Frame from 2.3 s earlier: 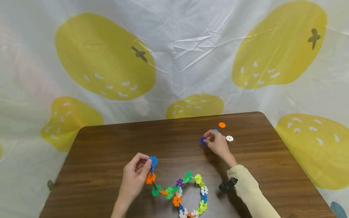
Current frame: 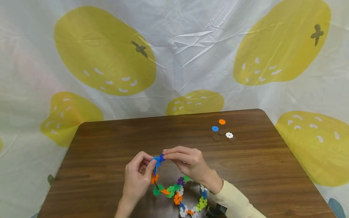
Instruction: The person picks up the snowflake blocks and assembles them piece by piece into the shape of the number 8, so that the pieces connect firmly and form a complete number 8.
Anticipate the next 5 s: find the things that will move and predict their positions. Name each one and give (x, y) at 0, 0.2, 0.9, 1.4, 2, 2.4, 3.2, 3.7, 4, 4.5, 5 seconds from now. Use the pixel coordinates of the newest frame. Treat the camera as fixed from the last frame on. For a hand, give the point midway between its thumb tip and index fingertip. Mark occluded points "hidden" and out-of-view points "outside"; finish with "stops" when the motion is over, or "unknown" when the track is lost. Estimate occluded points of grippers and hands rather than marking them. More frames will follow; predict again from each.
light blue snowflake block: (215, 128) (215, 128) (215, 128) (215, 128) (214, 128) (211, 130) (183, 139) (170, 147) (168, 148) (166, 151) (167, 154)
right hand: (169, 154) (169, 155) (191, 131) (211, 124) (213, 126) (209, 128) (187, 135) (175, 141) (173, 143) (172, 146) (172, 148)

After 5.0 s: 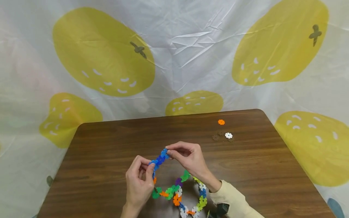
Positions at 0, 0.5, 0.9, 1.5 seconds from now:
orange snowflake block: (154, 180) (150, 183) (147, 185) hidden
light blue snowflake block: (155, 163) (151, 167) (149, 170) hidden
dark blue snowflake block: (160, 160) (154, 162) (150, 164) hidden
light blue snowflake block: (164, 154) (163, 155) (153, 156) hidden
left hand: (158, 161) (165, 153) (157, 151) unknown
right hand: (170, 148) (168, 148) (192, 138) unknown

